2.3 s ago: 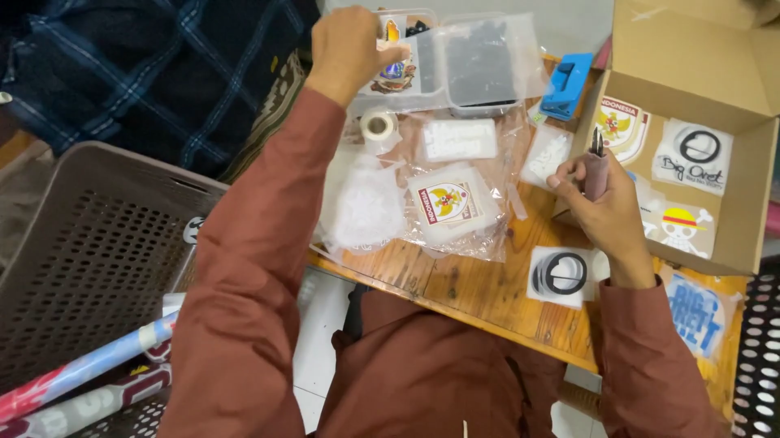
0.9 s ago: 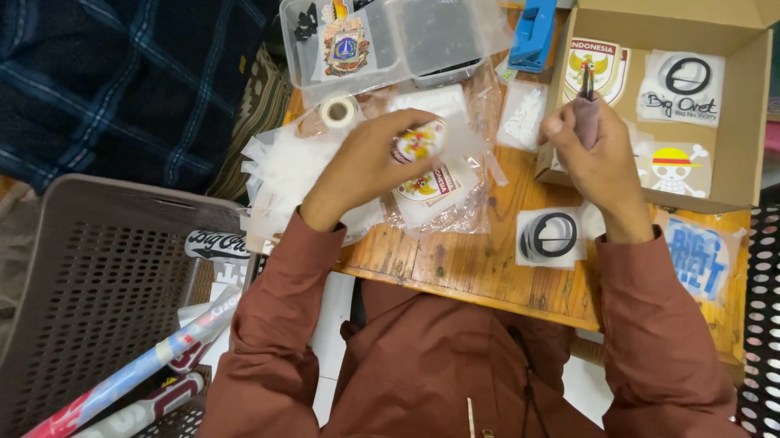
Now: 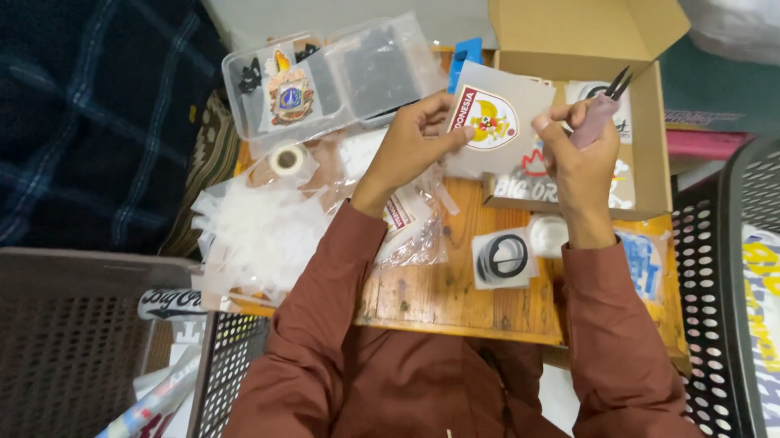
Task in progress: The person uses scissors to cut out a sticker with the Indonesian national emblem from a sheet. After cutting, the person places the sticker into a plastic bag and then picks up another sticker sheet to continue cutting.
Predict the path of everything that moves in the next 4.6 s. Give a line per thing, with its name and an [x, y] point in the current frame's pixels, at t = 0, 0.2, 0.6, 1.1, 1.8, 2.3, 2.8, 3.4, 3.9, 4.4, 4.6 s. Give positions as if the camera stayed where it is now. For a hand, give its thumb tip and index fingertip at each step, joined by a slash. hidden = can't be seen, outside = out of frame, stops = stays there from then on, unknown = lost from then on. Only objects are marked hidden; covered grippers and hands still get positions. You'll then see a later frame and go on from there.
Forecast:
pink-handled thread snips: [598, 113] [605, 111] [577, 115] [586, 114] [580, 120] [488, 165] [482, 161] [480, 162] [482, 162] [486, 158] [486, 157]
Indonesia emblem sticker sheet: [494, 119] [497, 133] [486, 110] [480, 116] [478, 118] [419, 64] [431, 73] [425, 74] [444, 85] stops
left hand: [477, 134]/[475, 109] [478, 143]/[479, 115] [470, 122]/[464, 107] [479, 139]/[471, 125] [483, 138]/[471, 141] [442, 100]/[430, 104] [454, 109]/[443, 109] [450, 107]/[439, 107] [464, 118]/[456, 110] stops
right hand: [541, 116]/[576, 124] [544, 116]/[583, 120] [521, 127]/[558, 126] [528, 123]/[565, 123] [525, 122]/[559, 127] [495, 143]/[473, 148] [490, 149]/[466, 146] [487, 150]/[464, 151] [490, 150]/[468, 150] [496, 147]/[473, 147] [496, 147]/[473, 148]

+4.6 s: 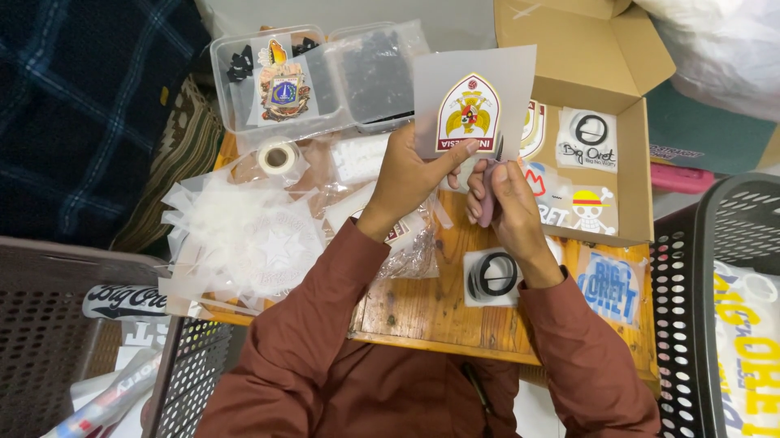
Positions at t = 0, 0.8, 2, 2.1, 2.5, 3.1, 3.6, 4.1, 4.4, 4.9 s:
pink-handled thread snips: [491, 179] [491, 178] [497, 175] [497, 175] [498, 175] [497, 185] [500, 181] [498, 181] [504, 175] [504, 169]
Indonesia emblem sticker sheet: [472, 108] [471, 110] [476, 116] [475, 117] [476, 116] [450, 100] [469, 114] [452, 103] [476, 121] [481, 129]
left hand: [477, 143]/[469, 132] [475, 146]/[468, 131] [480, 155]/[470, 138] [479, 157]/[471, 141] [481, 153]/[471, 140] [459, 133]/[446, 131] [480, 144]/[468, 137] [461, 128]/[445, 116] [484, 151]/[469, 131] [484, 160]/[475, 140]
right hand: [502, 170]/[477, 168] [501, 170]/[479, 171] [509, 164]/[488, 171] [509, 165]/[487, 171] [509, 165]/[486, 170] [511, 168]/[475, 178] [511, 160]/[478, 185] [507, 161]/[471, 169] [514, 150]/[479, 181] [516, 160]/[490, 173]

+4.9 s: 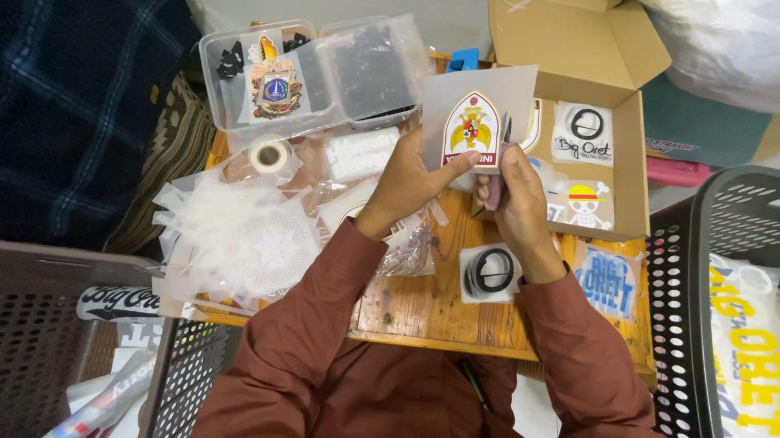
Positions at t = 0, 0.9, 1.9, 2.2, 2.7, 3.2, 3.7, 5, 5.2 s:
Indonesia emblem sticker sheet: [475, 123] [477, 126] [482, 134] [482, 134] [485, 138] [487, 140] [488, 143] [491, 146] [485, 142]
left hand: [479, 154]/[470, 134] [479, 150]/[470, 124] [483, 165]/[481, 143] [484, 162]/[482, 140] [489, 166]/[483, 143] [488, 168]/[483, 151] [489, 169]/[488, 146] [489, 172]/[487, 149] [481, 167]/[475, 133]
right hand: [511, 154]/[486, 168] [509, 155]/[490, 166] [519, 152]/[492, 161] [518, 153]/[494, 162] [525, 155]/[499, 161] [524, 153]/[497, 159] [528, 155]/[503, 164] [531, 156]/[508, 165] [526, 152]/[502, 170]

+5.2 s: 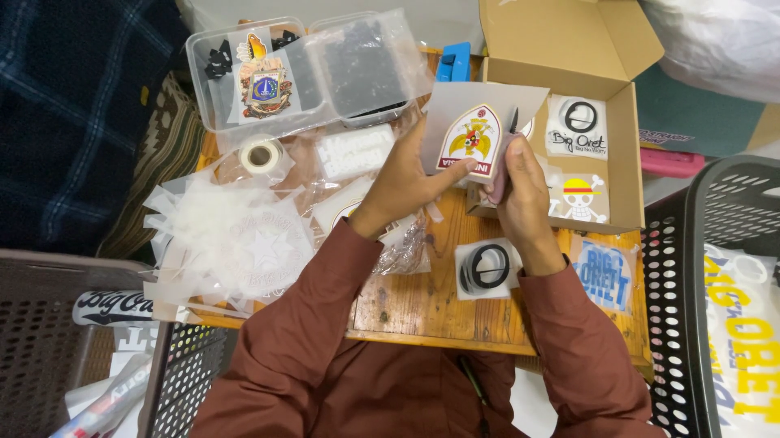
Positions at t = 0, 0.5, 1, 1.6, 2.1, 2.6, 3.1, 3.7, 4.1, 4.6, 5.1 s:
pink-handled thread snips: [503, 156] [487, 166] [477, 163] [478, 160] [474, 167] [475, 166] [478, 161] stops
Indonesia emblem sticker sheet: [477, 136] [434, 98] [443, 92] [450, 95] [450, 98] [454, 103] stops
left hand: [473, 161]/[466, 128] [417, 107]/[420, 94] [432, 117]/[422, 93] [436, 123]/[429, 94] stops
right hand: [518, 146]/[495, 164] [500, 148]/[462, 160] [487, 152]/[454, 151] [493, 152]/[461, 140] [495, 152]/[453, 140] [489, 152]/[460, 149] [492, 154]/[468, 164] [490, 155]/[465, 143] [492, 155]/[466, 144] stops

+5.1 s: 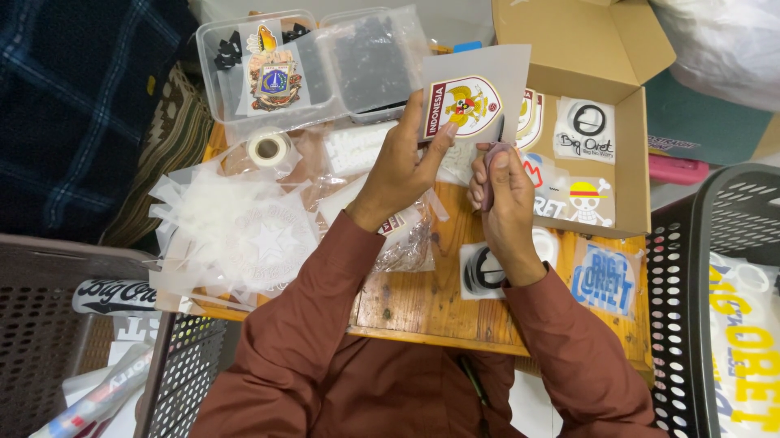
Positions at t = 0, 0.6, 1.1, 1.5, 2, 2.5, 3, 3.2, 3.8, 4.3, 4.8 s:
pink-handled thread snips: [492, 163] [495, 161] [498, 161] [498, 161] [501, 159] [498, 161] [503, 163] [507, 159] [515, 157] stops
Indonesia emblem sticker sheet: [470, 100] [473, 104] [476, 109] [475, 109] [474, 106] [471, 103] [475, 113] [480, 120] [489, 126] stops
left hand: [454, 125]/[446, 88] [457, 131]/[449, 88] [458, 132]/[450, 90] [459, 133]/[451, 91] [463, 133]/[453, 91] [460, 132]/[449, 88] [459, 135]/[457, 86] [468, 142]/[462, 90] [474, 150]/[474, 99] [474, 150]/[475, 100] [475, 153]/[478, 105]
right hand: [503, 156]/[478, 149] [508, 153]/[490, 167] [511, 153]/[493, 167] [511, 154]/[493, 166] [516, 152]/[496, 163] [512, 151]/[490, 163] [519, 151]/[490, 163] [526, 147]/[493, 164] [533, 147]/[503, 163] [534, 147]/[508, 158] [538, 150]/[510, 165]

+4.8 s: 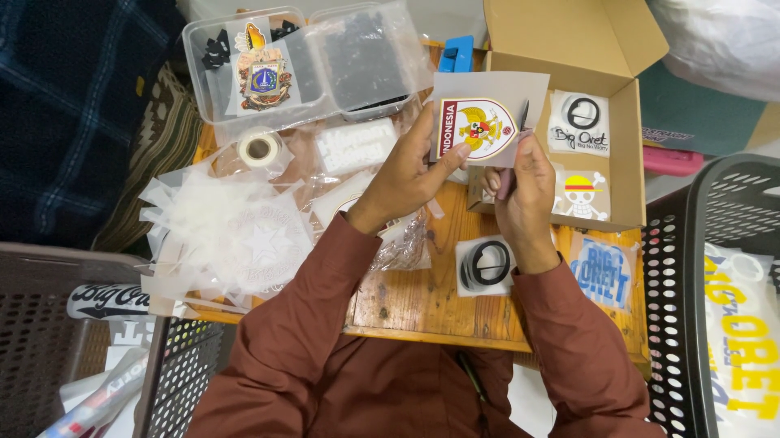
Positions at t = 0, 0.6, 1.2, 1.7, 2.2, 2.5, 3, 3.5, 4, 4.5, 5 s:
pink-handled thread snips: [513, 150] [515, 150] [514, 151] [506, 153] [553, 149] [536, 147] [491, 171] [467, 167] [468, 168] [475, 162] [473, 161]
Indonesia emblem sticker sheet: [484, 124] [486, 126] [484, 124] [474, 115] [457, 110] [459, 115] [440, 96] [427, 87] [426, 87] [439, 95] [438, 93]
left hand: [468, 147]/[470, 99] [470, 150]/[473, 103] [470, 149]/[470, 100] [463, 140]/[456, 97] [454, 116]/[446, 116] [459, 118]/[452, 110] [444, 112]/[430, 93] [430, 107]/[416, 89] [434, 104]/[421, 81] [442, 116]/[428, 93] [446, 117]/[431, 85]
right hand: [531, 143]/[503, 159] [532, 141]/[505, 156] [530, 140]/[504, 149] [523, 147]/[499, 153] [526, 141]/[522, 132] [502, 139]/[503, 140] [504, 154]/[472, 161] [477, 151]/[444, 153] [481, 149]/[444, 154] [483, 150]/[454, 145] [486, 151]/[453, 145]

